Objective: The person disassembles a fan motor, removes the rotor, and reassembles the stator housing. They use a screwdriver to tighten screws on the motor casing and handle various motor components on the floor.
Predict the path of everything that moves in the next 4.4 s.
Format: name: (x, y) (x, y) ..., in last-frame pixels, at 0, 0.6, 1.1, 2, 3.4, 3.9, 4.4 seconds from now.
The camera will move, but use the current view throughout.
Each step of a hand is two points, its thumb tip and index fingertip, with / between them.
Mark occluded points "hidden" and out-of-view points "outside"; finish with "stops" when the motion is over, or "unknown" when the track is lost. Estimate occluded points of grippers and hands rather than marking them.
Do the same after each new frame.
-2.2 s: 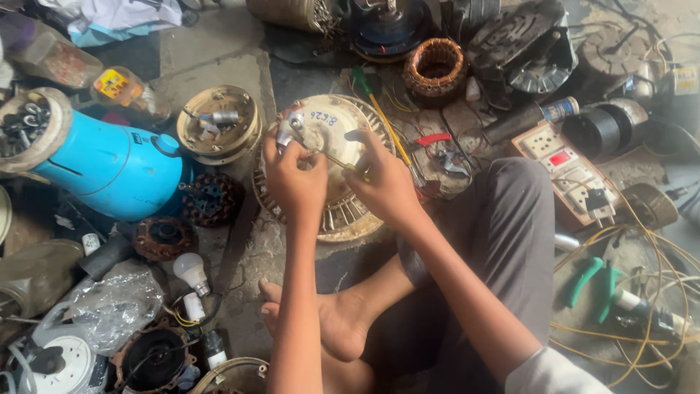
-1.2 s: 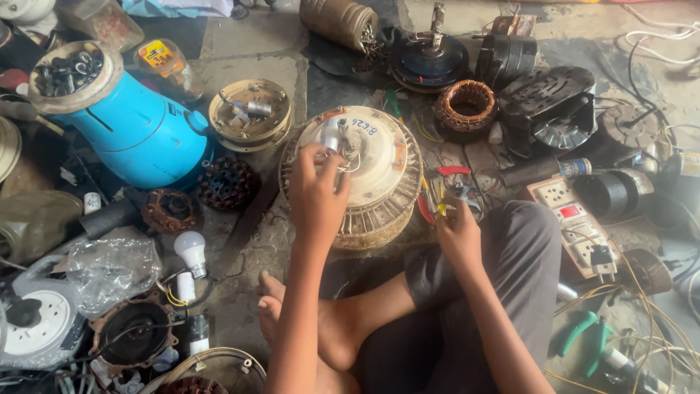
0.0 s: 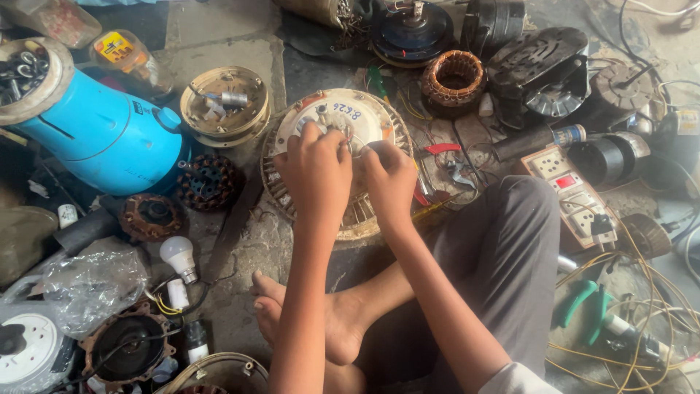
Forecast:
left hand: (344, 148)/(340, 141) (350, 145)/(341, 133) (362, 146)/(344, 138) (349, 168)/(352, 136) (345, 146)/(338, 139) stops
right hand: (368, 152)/(363, 154) (374, 149)/(368, 150) (374, 148)/(368, 149) (380, 147)/(375, 145) (378, 156)/(378, 145) (357, 147)/(362, 139) (368, 155)/(369, 148)

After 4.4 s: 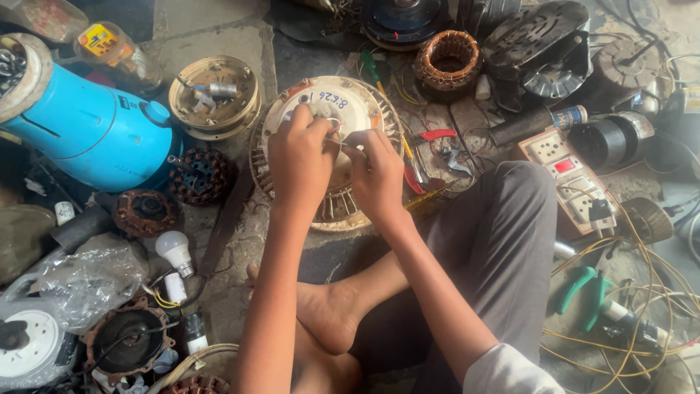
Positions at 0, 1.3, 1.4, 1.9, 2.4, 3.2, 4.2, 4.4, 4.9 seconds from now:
cream ceiling fan motor: (327, 148) (325, 159) (324, 160) (309, 151) (324, 153) (328, 147) (318, 153) (317, 153) (314, 161)
silver cylindrical capacitor: hidden (286, 107) (312, 117) (431, 159) (357, 265) (355, 253) (299, 235) stops
left hand: (335, 139)/(330, 130) (291, 130)/(282, 120) (286, 129)/(279, 116) (288, 130)/(283, 114) (292, 119)/(288, 96) (288, 139)/(286, 129) (288, 147)/(294, 156) (289, 138)/(299, 147) (298, 147)/(308, 148)
right hand: (353, 148)/(354, 141) (296, 71)/(297, 66) (282, 91)/(281, 88) (449, 144)/(447, 146) (365, 233)/(363, 221) (352, 261)/(349, 241) (375, 211)/(373, 210) (391, 203)/(388, 194) (309, 142)/(313, 152)

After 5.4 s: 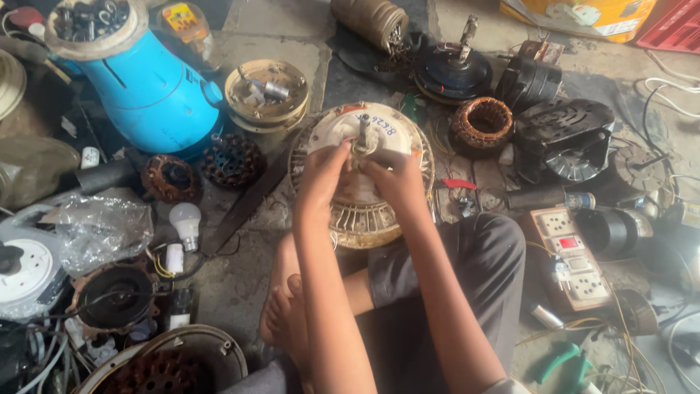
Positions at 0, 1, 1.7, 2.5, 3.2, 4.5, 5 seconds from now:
long yellow test wire: (618, 348) (618, 348) (618, 348) (618, 348) (618, 348) (607, 364) (541, 330)
left hand: (346, 145)/(351, 162) (343, 168)/(345, 167) (343, 163)/(345, 162) (339, 159)/(347, 169) (340, 173)/(336, 175) (528, 258)/(536, 270) (518, 235)/(525, 243)
right hand: (366, 164)/(364, 162) (375, 167)/(377, 154) (373, 159)/(382, 179) (386, 158)/(391, 152) (544, 253)/(521, 263) (523, 309)/(522, 307) (509, 305)/(511, 297)

